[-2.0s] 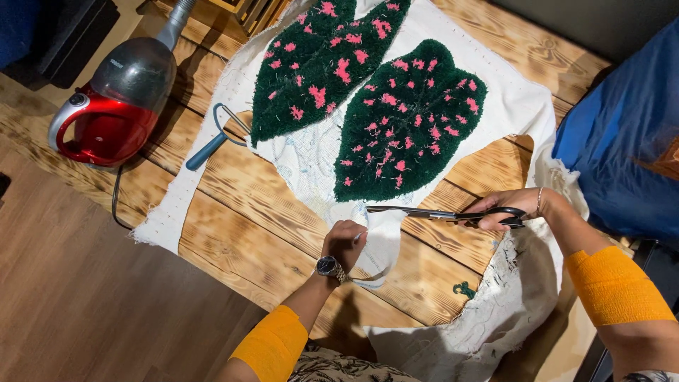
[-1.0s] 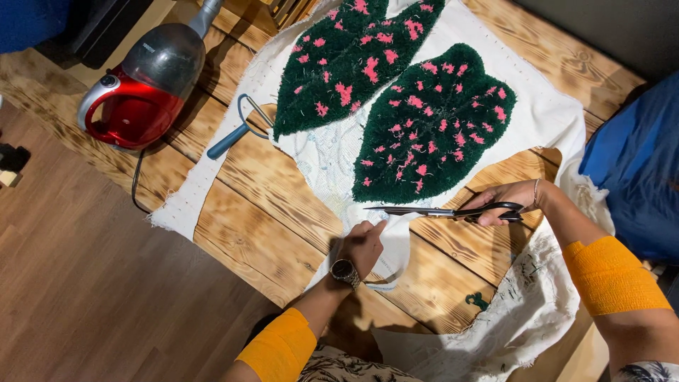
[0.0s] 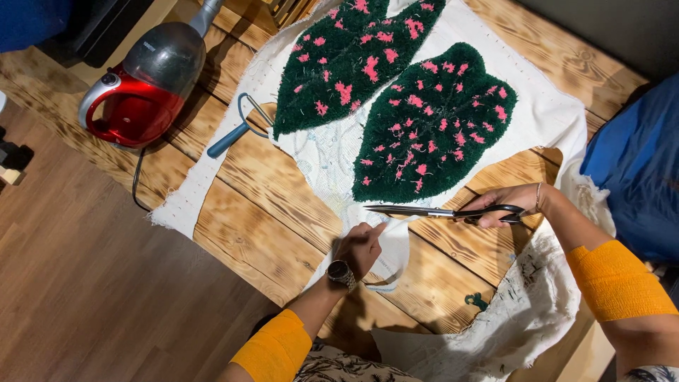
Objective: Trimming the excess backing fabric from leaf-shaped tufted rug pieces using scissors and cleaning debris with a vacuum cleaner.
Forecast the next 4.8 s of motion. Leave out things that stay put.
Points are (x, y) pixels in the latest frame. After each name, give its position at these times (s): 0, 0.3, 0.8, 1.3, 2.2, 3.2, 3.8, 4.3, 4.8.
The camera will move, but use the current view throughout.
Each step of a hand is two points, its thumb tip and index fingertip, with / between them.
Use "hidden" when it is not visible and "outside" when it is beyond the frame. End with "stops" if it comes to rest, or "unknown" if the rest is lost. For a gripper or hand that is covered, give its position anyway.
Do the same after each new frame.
large black-handled scissors: (452, 214) (439, 216) (430, 220) (431, 247) (384, 308) (341, 311) (330, 303) (322, 296) (318, 290)
left hand: (373, 239)/(383, 221) (374, 243)/(384, 223) (375, 246)/(384, 227) (375, 255)/(377, 237) (340, 211)/(318, 200) (328, 215)/(326, 216) (344, 210)/(337, 207) (343, 220)/(334, 209) (342, 220)/(335, 212)
right hand: (480, 227)/(459, 222) (466, 231)/(446, 224) (450, 236)/(435, 231) (451, 269)/(433, 259) (377, 343)/(377, 321) (333, 334)/(330, 327) (325, 328)/(320, 318) (311, 315)/(308, 308) (306, 304)/(301, 308)

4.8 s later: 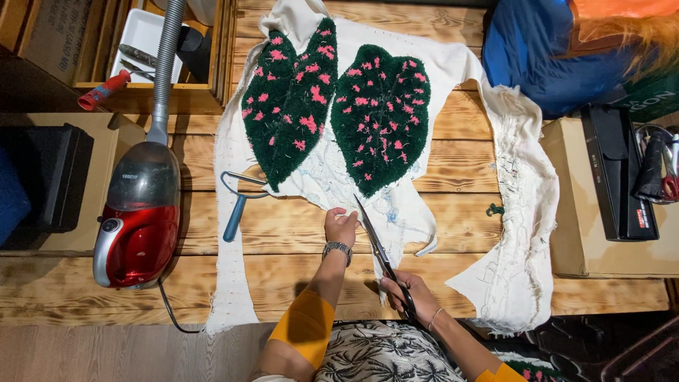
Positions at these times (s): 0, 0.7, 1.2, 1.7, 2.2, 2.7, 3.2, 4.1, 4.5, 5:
large black-handled scissors: (384, 263) (377, 246) (375, 240) (369, 225) (364, 218) (357, 204) (349, 191) (396, 203) (449, 143) (464, 132)
white backing cloth with two green and pink tufted leaves: (332, 123) (334, 122) (332, 122) (332, 120) (333, 119) (330, 118) (332, 117) (333, 107) (336, 108) (350, 110)
left hand: (356, 212)/(345, 211) (357, 215)/(348, 213) (356, 216)/(347, 214) (356, 216)/(347, 214) (354, 219)/(345, 217) (352, 221)/(343, 219) (350, 222)/(343, 219) (327, 193)/(319, 195) (362, 174)/(346, 174) (376, 164)/(360, 170)
right hand: (383, 279)/(381, 288) (376, 262)/(373, 271) (376, 256)/(371, 264) (366, 235)/(365, 247) (362, 226)/(359, 240) (355, 214)/(359, 231) (347, 197)/(354, 217) (391, 233)/(402, 227) (431, 162)/(448, 162) (448, 158)/(461, 154)

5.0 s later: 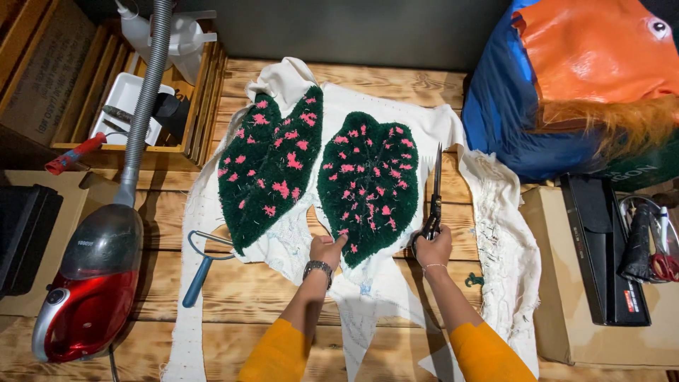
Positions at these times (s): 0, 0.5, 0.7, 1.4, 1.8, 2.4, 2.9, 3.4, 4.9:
large black-handled scissors: (435, 207) (480, 236) (492, 240) (470, 220) (391, 276) (351, 296) (350, 291) (339, 276) (331, 242)
white backing cloth with two green and pink tufted leaves: (320, 181) (354, 206) (362, 206) (351, 199) stops
left hand: (346, 236)/(331, 240) (324, 203)/(314, 204) (263, 164)/(249, 150) (214, 189)/(208, 185) (299, 191)/(293, 170) (325, 221)/(336, 202) stops
right hand: (419, 233)/(433, 229) (462, 268)/(483, 259) (472, 274)/(494, 267) (451, 248)/(476, 244) (389, 296)/(385, 299) (348, 313)/(346, 323) (342, 307)/(343, 317) (328, 289)/(326, 301) (319, 249)/(320, 267)

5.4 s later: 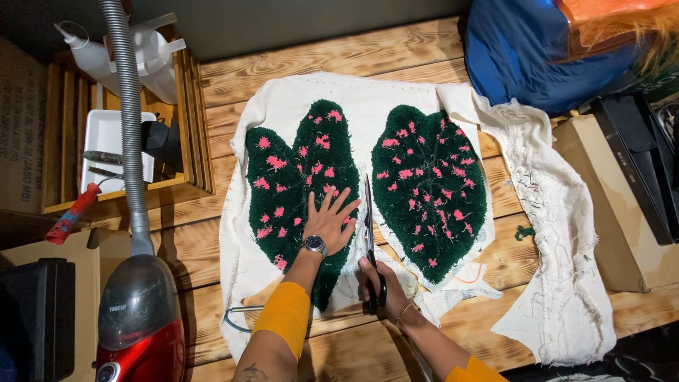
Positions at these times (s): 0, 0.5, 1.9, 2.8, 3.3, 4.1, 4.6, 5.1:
large black-handled scissors: (370, 247) (368, 231) (361, 215) (362, 196) (358, 183) (355, 172) (353, 167) (353, 152)
left hand: (353, 222)/(358, 200) (352, 221)/(359, 200) (348, 216)/(349, 189) (346, 212)/(347, 187) (337, 204)/(335, 181) (322, 193)/(320, 174) stops
right hand: (362, 260)/(367, 278) (358, 238)/(362, 257) (353, 220)/(356, 239) (353, 198)/(355, 218) (352, 182)/(349, 205) (348, 167)/(340, 186) (344, 162)/(338, 188) (346, 143)/(340, 167)

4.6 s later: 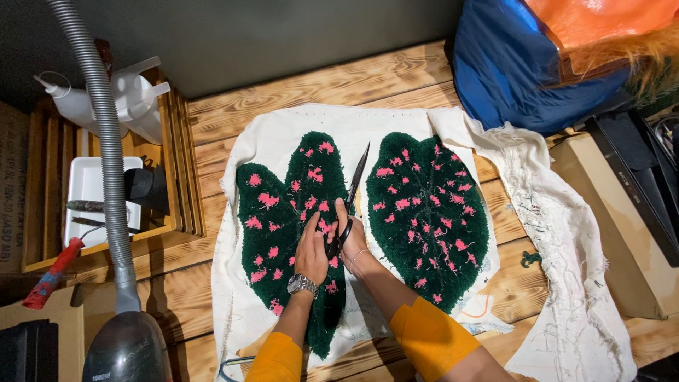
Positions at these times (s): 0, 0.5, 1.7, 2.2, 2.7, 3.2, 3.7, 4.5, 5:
large black-handled scissors: (350, 204) (349, 188) (439, 197) (533, 195) (517, 193) (534, 197) (544, 230) (522, 285) (488, 271)
white backing cloth with two green and pink tufted leaves: (359, 212) (359, 212) (359, 212) (361, 218) (361, 229) (384, 233) (355, 232) (350, 229) (356, 230)
left hand: (316, 231)/(316, 213) (317, 232)/(317, 212) (332, 236)/(319, 212) (432, 276)/(389, 275) (436, 276)/(407, 282) (446, 271)/(415, 251) (383, 305)/(345, 288) (453, 226)/(449, 230) (459, 227)/(457, 235)
right hand: (340, 199)/(335, 227) (341, 179)/(336, 203) (439, 220)/(445, 229) (527, 212)/(533, 226) (519, 212)/(530, 219) (528, 210)/(538, 221) (548, 243)/(557, 258) (532, 304)/(537, 322) (487, 285)/(486, 298)

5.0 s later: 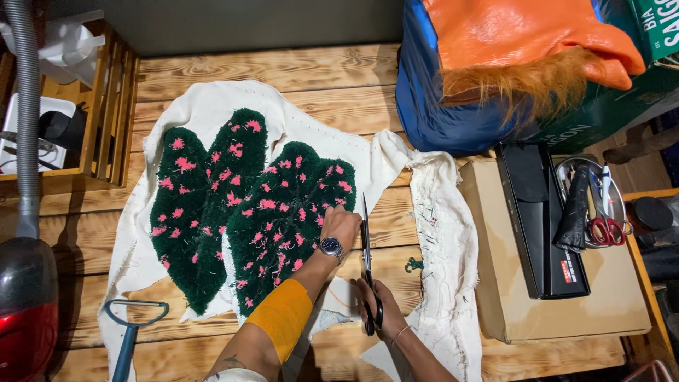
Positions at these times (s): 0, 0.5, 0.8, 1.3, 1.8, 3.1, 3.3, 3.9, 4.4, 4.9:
large black-handled scissors: (367, 267) (366, 268) (368, 258) (370, 252) (373, 242) (396, 205) (398, 196) (408, 184) (403, 177) (397, 172)
left hand: (357, 222)/(354, 229) (357, 221)/(356, 227) (357, 223)/(358, 225) (358, 225)/(358, 227) (358, 226)/(358, 226) (356, 184)/(337, 157) (355, 183)/(335, 159) stops
right hand: (361, 279)/(359, 292) (358, 282)/(356, 294) (357, 267)/(358, 282) (362, 261)/(363, 276) (368, 252)/(372, 271) (398, 222)/(404, 231) (405, 212)/(417, 221) (414, 199)/(428, 205) (411, 191)/(418, 197) (404, 189)/(416, 190)

